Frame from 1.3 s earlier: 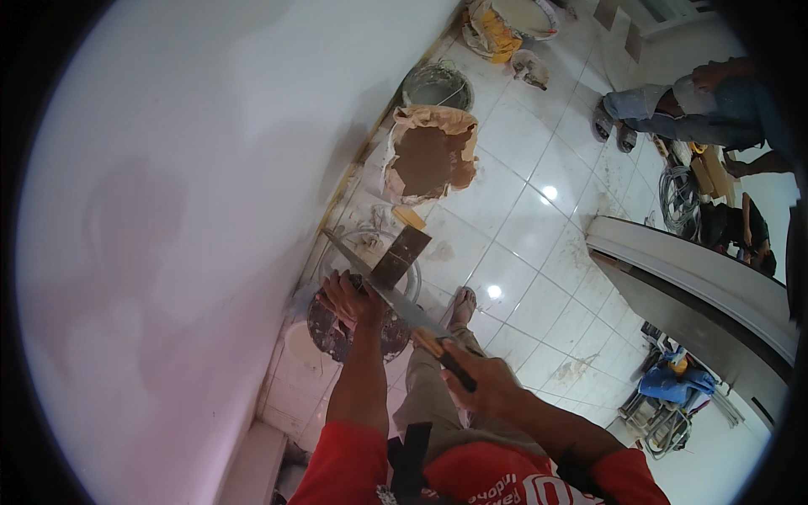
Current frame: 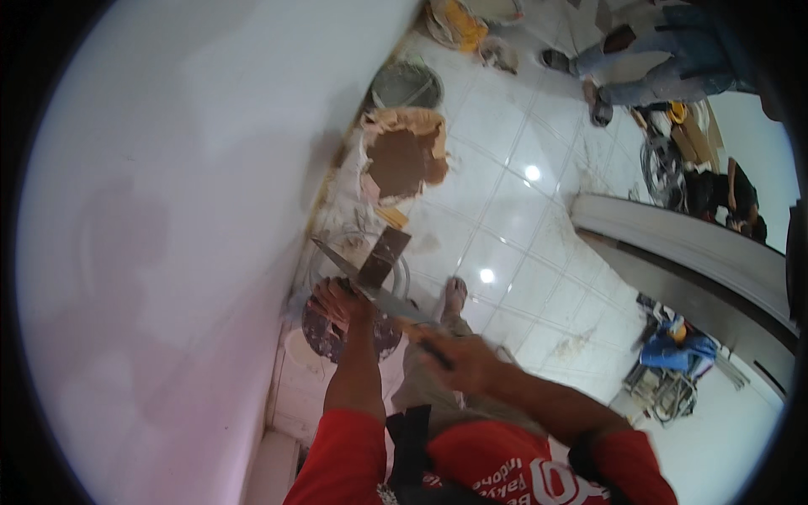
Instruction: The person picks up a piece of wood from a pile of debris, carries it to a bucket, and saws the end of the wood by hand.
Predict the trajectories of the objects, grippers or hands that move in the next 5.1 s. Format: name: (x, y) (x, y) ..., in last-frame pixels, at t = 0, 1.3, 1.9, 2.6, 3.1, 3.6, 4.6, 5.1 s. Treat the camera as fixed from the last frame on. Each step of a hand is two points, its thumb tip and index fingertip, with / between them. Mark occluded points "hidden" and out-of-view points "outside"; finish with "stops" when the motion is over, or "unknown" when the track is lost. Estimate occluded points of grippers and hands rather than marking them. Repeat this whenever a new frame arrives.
hand saw: (383, 302) (439, 349) (388, 302) (448, 346) (442, 330) (426, 302) (346, 449) (336, 416)
dark brown wood piece: (366, 279) (362, 282) (364, 278) (360, 281) (361, 279) (351, 288) (333, 404) (394, 424)
left hand: (350, 279)/(332, 279) (346, 280)/(329, 282) (347, 281)/(331, 282) (344, 282)/(328, 283) (345, 281)/(330, 283) (345, 280)/(331, 281) (319, 399)/(329, 388) (391, 422)/(382, 420)
right hand: (435, 376)/(431, 330) (499, 411)/(494, 370) (437, 365)/(430, 330) (506, 412)/(502, 375) (498, 385)/(491, 350) (479, 352)/(475, 320) (446, 425)/(425, 406) (416, 375)/(383, 385)

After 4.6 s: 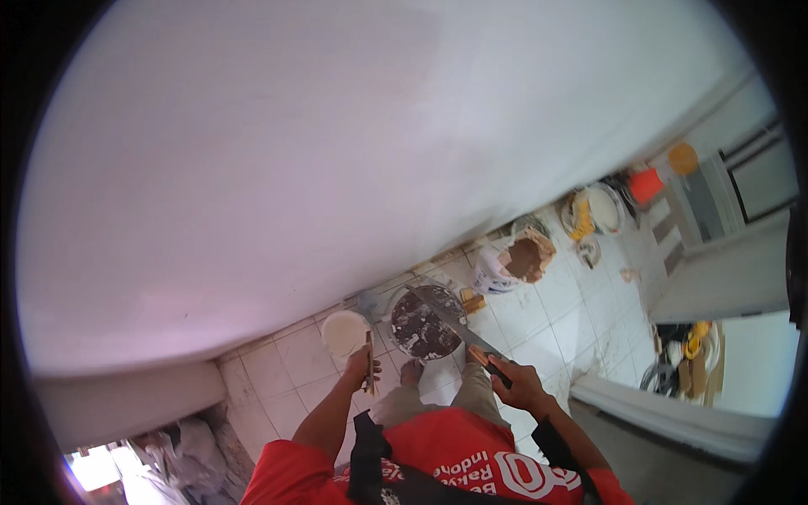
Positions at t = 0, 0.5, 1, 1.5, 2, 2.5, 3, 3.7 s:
hand saw: (460, 330) (433, 332) (416, 310) (401, 299) (350, 326) hidden hidden hidden
dark brown wood piece: (370, 360) (392, 411) (456, 460) (383, 479) (286, 476) (223, 493) (171, 481) hidden
left hand: (373, 344)/(374, 351) (400, 403)/(381, 406) (454, 447)/(440, 458) (378, 474)/(375, 478) (266, 474)/(277, 472) (212, 491)/(229, 495) outside outside
right hand: (493, 380)/(492, 357) (484, 351)/(465, 342) (478, 322)/(450, 320) (443, 323)/(433, 311) (350, 385)/(359, 384) (219, 487)/(214, 483) (170, 477)/(173, 477) (145, 478)/(146, 474)

